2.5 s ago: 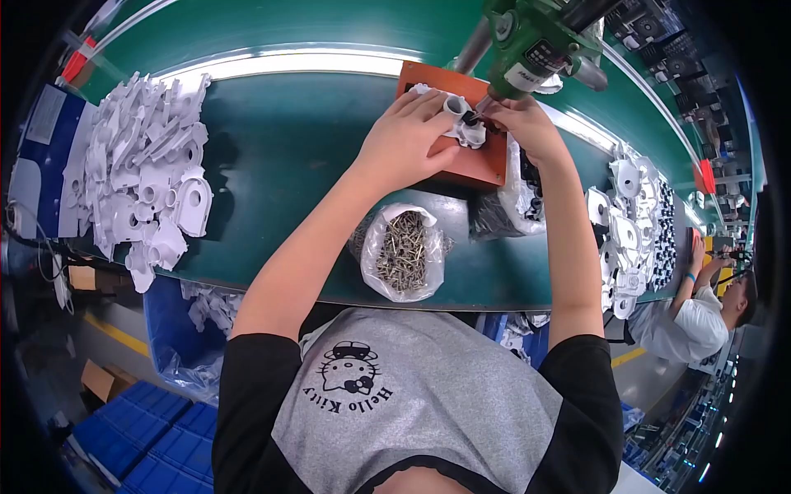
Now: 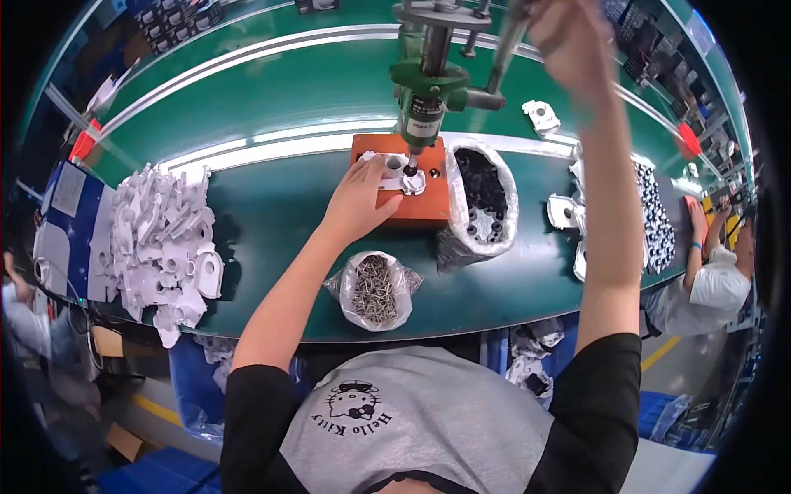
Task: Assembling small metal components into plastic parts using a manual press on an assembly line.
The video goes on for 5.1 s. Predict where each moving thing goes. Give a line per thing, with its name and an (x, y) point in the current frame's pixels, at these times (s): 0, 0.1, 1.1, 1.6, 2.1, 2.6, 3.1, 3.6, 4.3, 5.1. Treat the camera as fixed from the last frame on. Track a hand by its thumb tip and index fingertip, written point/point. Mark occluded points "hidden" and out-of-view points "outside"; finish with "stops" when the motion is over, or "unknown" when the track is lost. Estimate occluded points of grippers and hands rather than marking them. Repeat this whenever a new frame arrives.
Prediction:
white plastic housing assembly: (398, 175) (398, 175) (379, 251) (331, 155) (302, 71) (302, 71) (302, 71) (302, 71) (302, 71) hidden
metal press lever: (504, 52) (482, 60) (475, 63) stops
white plastic housing with tube socket: (209, 273) (209, 273) (209, 273) (209, 273) (209, 273) (204, 274) (305, 296) (355, 301) (332, 301) (392, 175)
white plastic cover plate: (565, 212) (565, 212) (565, 212) (565, 212) (565, 212) (549, 207) (480, 247) (372, 288) (346, 292) hidden
left hand: (393, 198)/(382, 164) (394, 195)/(382, 160) (352, 263)/(359, 258) (330, 160)/(308, 149) (298, 172)/(288, 157) (222, 287)/(195, 269) (288, 287)/(289, 281) (351, 259)/(339, 231) (315, 271)/(322, 254) (369, 198)/(376, 186)
right hand: (602, 19)/outside (513, 25)/(501, 10) (500, 259)/(495, 255) (500, 259)/(496, 255) (528, 243)/(534, 221) (545, 221)/(552, 204) (504, 229)/(485, 216) (387, 255)/(370, 253) (367, 281)/(352, 269) (469, 215)/(474, 208)

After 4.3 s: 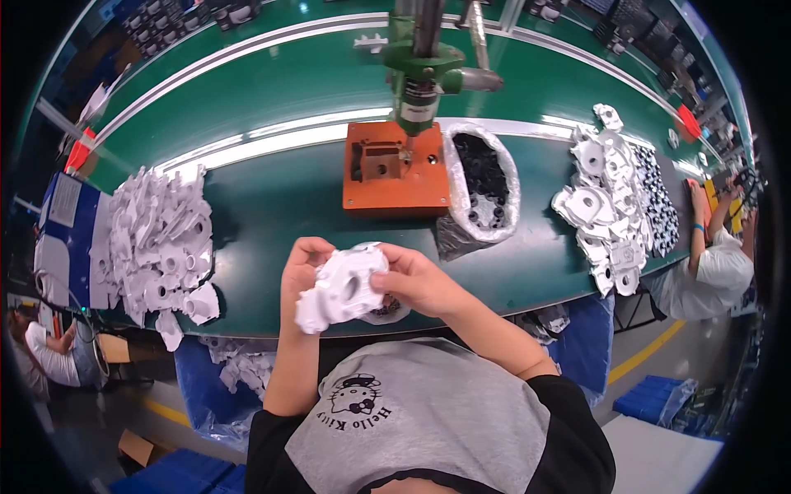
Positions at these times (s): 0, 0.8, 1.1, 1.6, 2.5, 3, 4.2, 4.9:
white plastic housing with tube socket: (334, 294) (394, 161) (405, 154) (398, 160) stops
small black plastic piece: hidden hidden hidden (478, 172) (408, 157) stops
left hand: (318, 262)/(325, 244) (374, 186)/(381, 173) (392, 173)/(394, 165) stops
right hand: (372, 272)/(356, 259) (478, 203)/(483, 196) (473, 199)/(476, 195) (482, 175)/(481, 165) (416, 175)/(415, 161) (391, 273)/(387, 266) (431, 148)/(432, 149) (424, 150)/(423, 151)

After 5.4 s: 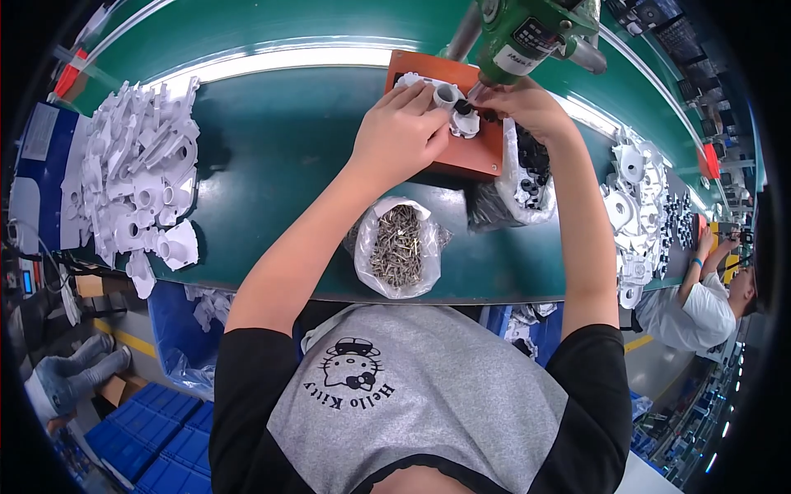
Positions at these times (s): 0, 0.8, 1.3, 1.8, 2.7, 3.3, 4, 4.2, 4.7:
white plastic housing with tube socket: (449, 104) (449, 104) (449, 104) (449, 104) (406, 51) (57, 85) stops
white plastic housing with tube socket: (177, 245) (177, 245) (177, 245) (177, 245) (177, 245) (177, 245) (177, 245) (184, 235) (211, 213)
left hand: (439, 121)/(440, 113) (446, 129)/(440, 123) (452, 123)/(451, 110) (444, 119)/(443, 109) (438, 57)/(421, 34) (302, 63)/(270, 31) (193, 200)/(168, 190) (189, 231)/(161, 224) (212, 220)/(199, 216)
right hand: (473, 98)/(472, 96) (498, 61)/(499, 54) (584, 290)/(594, 264) unknown

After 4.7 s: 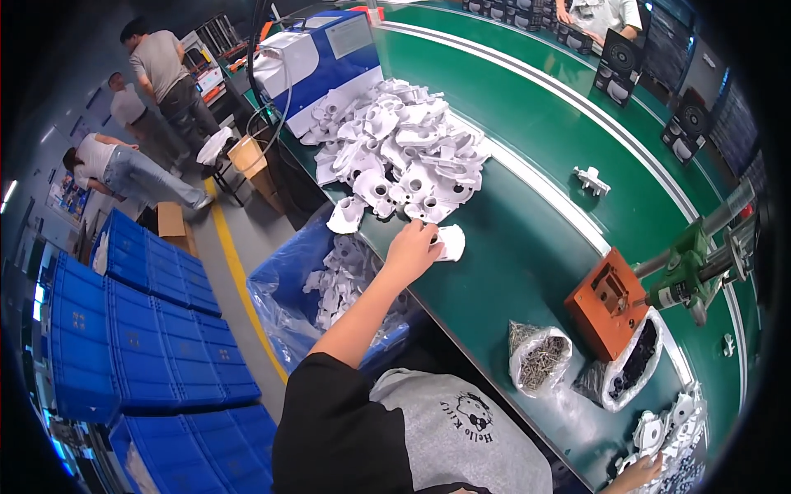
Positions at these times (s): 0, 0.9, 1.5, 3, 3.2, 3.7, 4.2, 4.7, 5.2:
white plastic housing with tube socket: (446, 242) (587, 337) (592, 339) (587, 385) (585, 394) (630, 311) (621, 305) stops
white plastic cover plate: (630, 464) (573, 344) (578, 342) hidden hidden hidden hidden hidden hidden
small black plastic piece: hidden hidden hidden hidden hidden hidden (622, 380) (626, 318) (619, 306)
left hand: (438, 245)/(432, 233) (554, 319)/(549, 318) (556, 349)/(558, 336) (539, 371)/(562, 371) (539, 380)/(561, 378) (598, 297)/(608, 296) (599, 303)/(603, 296) (597, 325)/(609, 302) (599, 326)/(608, 302)
right hand: (649, 453)/(661, 454) (542, 368)/(585, 340) (572, 360)/(583, 329) (587, 362)/(572, 360) (589, 374)/(562, 370) (612, 382)/(616, 377) (622, 379)/(623, 377) (630, 321)/(633, 315) (618, 315)/(622, 310)

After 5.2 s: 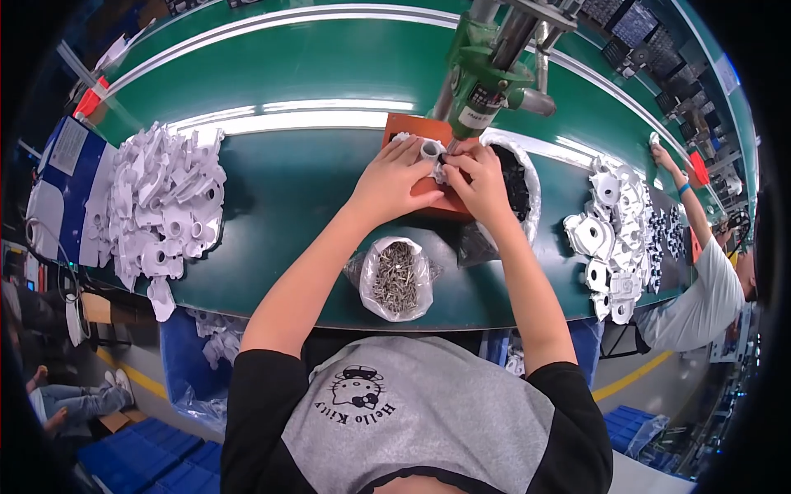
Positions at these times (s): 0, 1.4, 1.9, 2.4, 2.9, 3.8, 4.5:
right hand: (449, 168)/(450, 159) (409, 283)/(406, 277) (407, 279)/(408, 274) (404, 282)/(405, 274) (406, 282)/(406, 275) (404, 283)/(406, 276) (465, 159)/(465, 155)

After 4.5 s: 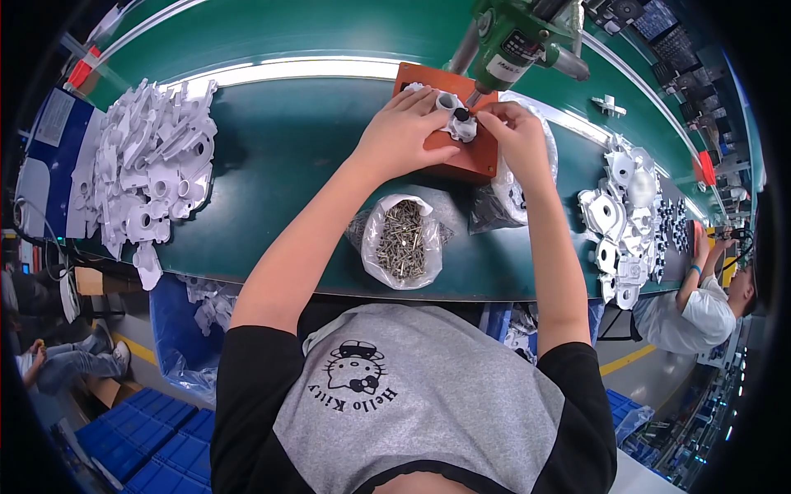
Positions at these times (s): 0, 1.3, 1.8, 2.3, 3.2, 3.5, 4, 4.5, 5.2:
metal press lever: (577, 31) (577, 31) (609, 51) (573, 142) (578, 39) (578, 39) (578, 39) (578, 39) hidden
white plastic housing with tube socket: (450, 111) (450, 111) (450, 111) (450, 111) (450, 111) (447, 106) (401, 57) (318, 23) (318, 23)
white plastic cover plate: hidden hidden hidden hidden hidden (611, 281) (607, 261) (612, 256) (567, 212)
left hand: (452, 149)/(443, 117) (449, 151)/(439, 121) (462, 153)/(454, 122) (440, 152)/(432, 122) (438, 147)/(428, 101) (420, 112)/(423, 81) (412, 64)/(387, 57) (228, 111)/(205, 96) (145, 237)/(130, 234)
right hand: (482, 116)/(481, 113) (464, 113)/(468, 107) outside (563, 277)/(584, 264) (659, 181)/(654, 162) (609, 273)/(620, 264) (600, 261)/(606, 245) (614, 262)/(623, 251) (575, 205)/(569, 184)

